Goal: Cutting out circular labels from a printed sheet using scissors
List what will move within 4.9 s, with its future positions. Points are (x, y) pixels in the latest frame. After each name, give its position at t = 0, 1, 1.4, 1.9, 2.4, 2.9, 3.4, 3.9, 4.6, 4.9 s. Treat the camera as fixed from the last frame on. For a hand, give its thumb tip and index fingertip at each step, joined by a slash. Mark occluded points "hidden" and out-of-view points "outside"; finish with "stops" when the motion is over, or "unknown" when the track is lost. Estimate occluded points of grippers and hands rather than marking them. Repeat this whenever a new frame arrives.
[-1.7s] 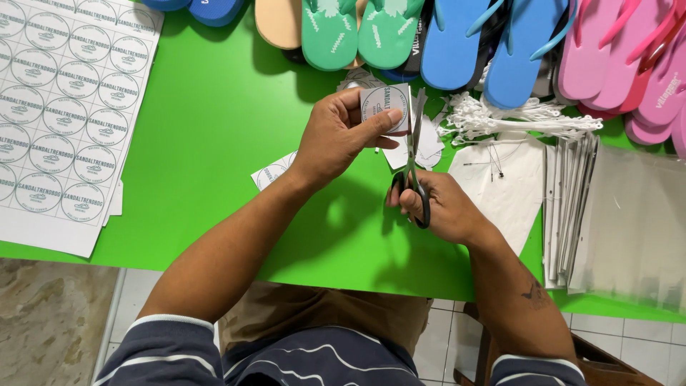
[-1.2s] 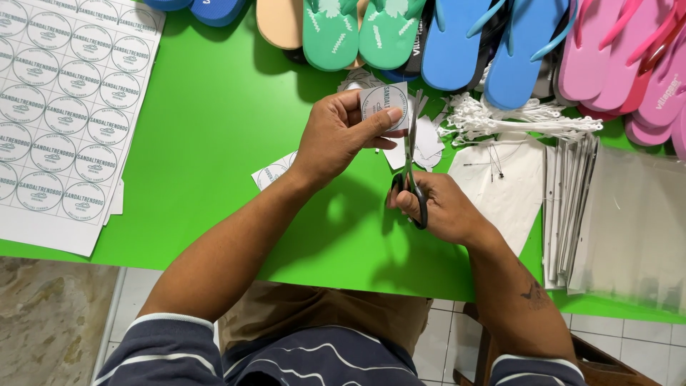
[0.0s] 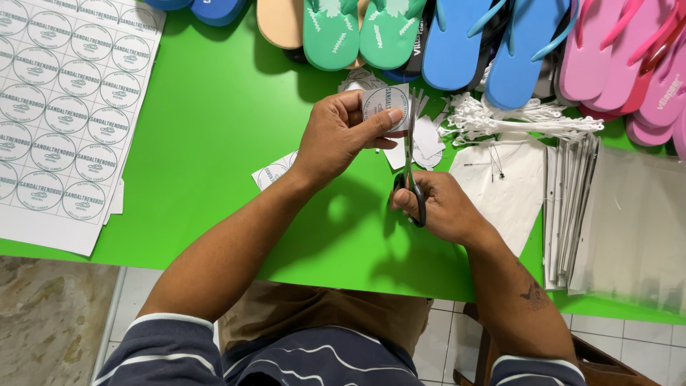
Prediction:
black-handled scissors: (408, 163) (409, 159) (417, 151) (514, 150) (512, 147) (513, 147) (518, 147) (515, 145) (517, 150) (498, 147)
square paper label with round logo: (386, 108) (384, 107) (385, 107) (407, 145) (413, 152) (421, 138) (385, 83) (376, 99) stops
paper strip of printed labels: (277, 172) (277, 172) (277, 172) (277, 172) (277, 172) (277, 172) (277, 172) (277, 172) (325, 167) (362, 155)
left hand: (404, 113)/(392, 117) (402, 111)/(393, 112) (401, 112)/(394, 111) (419, 155)/(411, 153) (402, 105)/(399, 105) (413, 146)/(406, 130) (372, 86)/(370, 84) (354, 98)/(354, 92) (329, 183)/(313, 148) (373, 159)/(371, 133)
right hand: (393, 187)/(396, 206) (389, 188)/(399, 208) (395, 180)/(401, 203) (436, 151)/(463, 139) (433, 148)/(464, 135) (435, 146)/(466, 135) (445, 137)/(474, 130) (441, 139)/(467, 133) (448, 136)/(474, 133) (433, 149)/(455, 134)

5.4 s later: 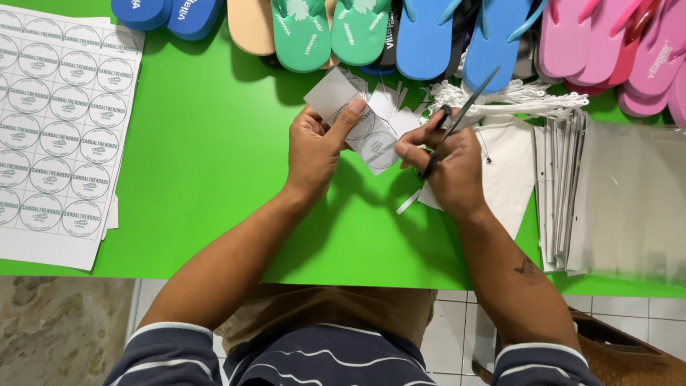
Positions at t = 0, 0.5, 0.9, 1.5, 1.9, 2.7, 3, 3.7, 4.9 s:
black-handled scissors: (451, 127) (512, 111) (502, 113) (453, 115) (391, 155) (386, 156) (386, 155) (386, 153) (384, 148)
paper strip of printed labels: (355, 120) (382, 124) (381, 146) (346, 84) (324, 72) (344, 98) (344, 98) (346, 98) (340, 94)
left hand: (364, 101)/(354, 103) (353, 91)/(351, 92) (383, 137)/(372, 99) (353, 90)/(348, 98) (337, 79)/(328, 85) (359, 99)/(357, 96) stops
right hand: (398, 144)/(427, 126) (442, 116)/(471, 105) (428, 123)/(458, 107) (434, 139)/(406, 135) (378, 186)/(379, 201) (367, 181)/(373, 202) (368, 180)/(374, 202) stops

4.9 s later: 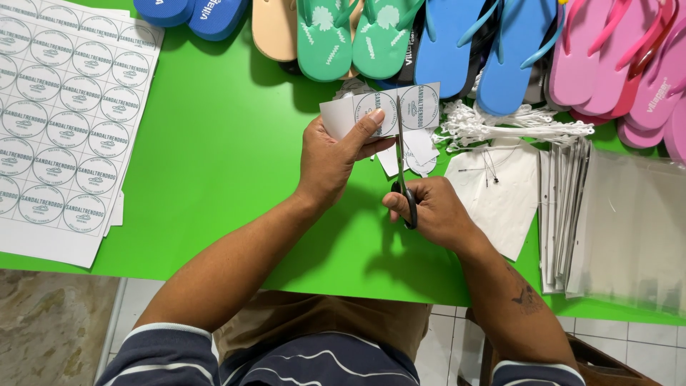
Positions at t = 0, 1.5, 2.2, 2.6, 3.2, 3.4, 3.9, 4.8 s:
black-handled scissors: (401, 163) (405, 161) (398, 165) (380, 189) (403, 170) (465, 148) (482, 147) (503, 138)
paper strip of printed labels: (381, 112) (389, 115) (378, 126) (341, 171) (315, 203) stops
square paper label with round logo: hidden hidden hidden (378, 138) (374, 107) (385, 120) (407, 166) (417, 146)
left hand: (382, 114)/(376, 109) (387, 118)/(380, 112) (356, 84)/(358, 90) (374, 131)/(372, 128) (368, 98)/(361, 100) (379, 114)/(374, 113) (407, 170)/(397, 163) (408, 147)/(395, 147)
right hand: (383, 192)/(391, 217) (384, 190)/(394, 215) (379, 202)/(399, 219) (375, 225)/(404, 236) (384, 208)/(401, 221) (445, 172)/(415, 162) (422, 153)/(454, 144) (444, 143)/(470, 141)

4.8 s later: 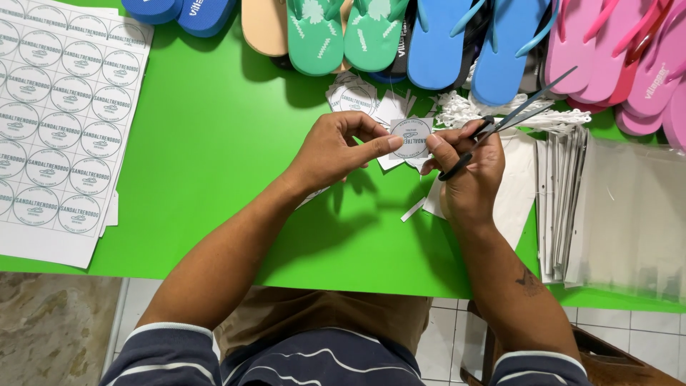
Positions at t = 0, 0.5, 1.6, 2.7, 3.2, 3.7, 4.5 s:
black-handled scissors: (496, 128) (492, 129) (471, 117) (400, 161) (400, 159) (399, 158) (452, 137)
square paper label with round logo: (411, 138) (408, 137) (408, 129) (380, 105) (380, 105) (378, 104) (380, 99)
left hand: (400, 139)/(388, 140) (393, 144)/(389, 143) (404, 145)/(397, 148) (383, 113)/(375, 123) stops
right hand: (437, 135)/(464, 131) (434, 135)/(462, 134) (422, 141)/(450, 134) (384, 186)/(378, 202) (382, 184)/(378, 206) (382, 184)/(381, 209) (436, 150)/(407, 172)

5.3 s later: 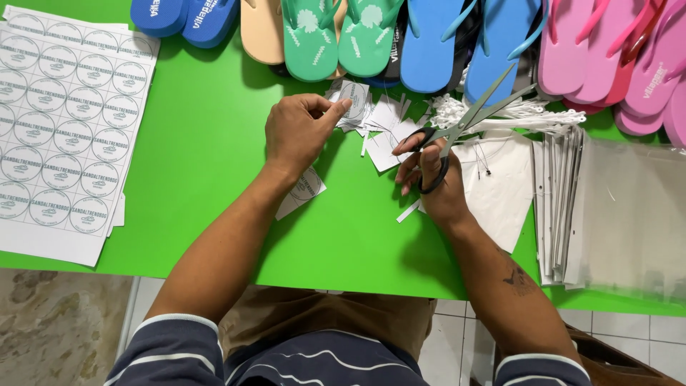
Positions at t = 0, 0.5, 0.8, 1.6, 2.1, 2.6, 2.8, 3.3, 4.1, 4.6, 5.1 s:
black-handled scissors: (454, 132) (461, 129) (459, 128) (448, 120) (453, 117) (396, 155) (387, 165) (385, 163) (386, 162) (384, 160) (383, 157)
paper strip of printed labels: (301, 192) (301, 192) (305, 190) (393, 141) (395, 143) (352, 91) (354, 96) (366, 107) stops
left hand: (346, 102)/(341, 112) (327, 155)/(305, 135) (311, 199)/(299, 167) (387, 133)/(377, 135) (394, 144)/(382, 147) (349, 90)/(340, 102) (353, 93)/(346, 106) (361, 106)/(352, 119) (364, 109)/(355, 120) (362, 107)/(353, 120) (360, 104)/(351, 117)
right hand: (434, 141)/(403, 149) (440, 138)/(408, 145) (437, 138)/(406, 145) (410, 139)/(442, 124) (421, 133)/(450, 124) (386, 179)/(375, 198) (373, 191)/(377, 206) (370, 191)/(383, 212) stops

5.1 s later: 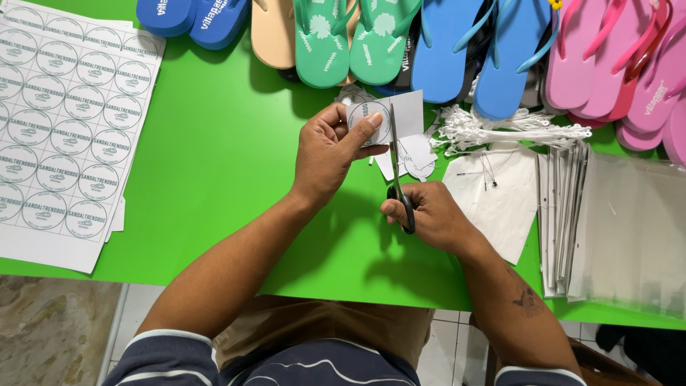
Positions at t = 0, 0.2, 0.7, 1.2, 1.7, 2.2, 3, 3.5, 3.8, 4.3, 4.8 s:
black-handled scissors: (396, 168) (396, 167) (392, 169) (392, 169) (394, 169) (418, 156) (509, 150) (492, 150) (505, 150) (502, 153) (461, 144)
paper strip of printed labels: (385, 119) (384, 118) (378, 122) (380, 124) (382, 126) (369, 132) (416, 166) (402, 142) (404, 153) (368, 110) (362, 115)
left hand: (376, 115)/(365, 127) (377, 113)/(366, 124) (375, 110)/(368, 121) (374, 114)/(369, 125) (376, 115)/(372, 125) (384, 115)/(378, 127) (416, 170)/(409, 157) (403, 151)/(392, 155) (408, 165)/(398, 158) (357, 109)/(357, 114) (411, 169)/(394, 126)
right hand: (380, 198)/(390, 221) (380, 199)/(391, 222) (375, 202)/(390, 222) (377, 203)/(390, 222) (378, 201)/(391, 220) (391, 187)/(397, 209) (436, 150)/(465, 142) (415, 157)/(448, 144) (429, 148)/(461, 140) (426, 151)/(449, 142) (423, 163)/(424, 179)

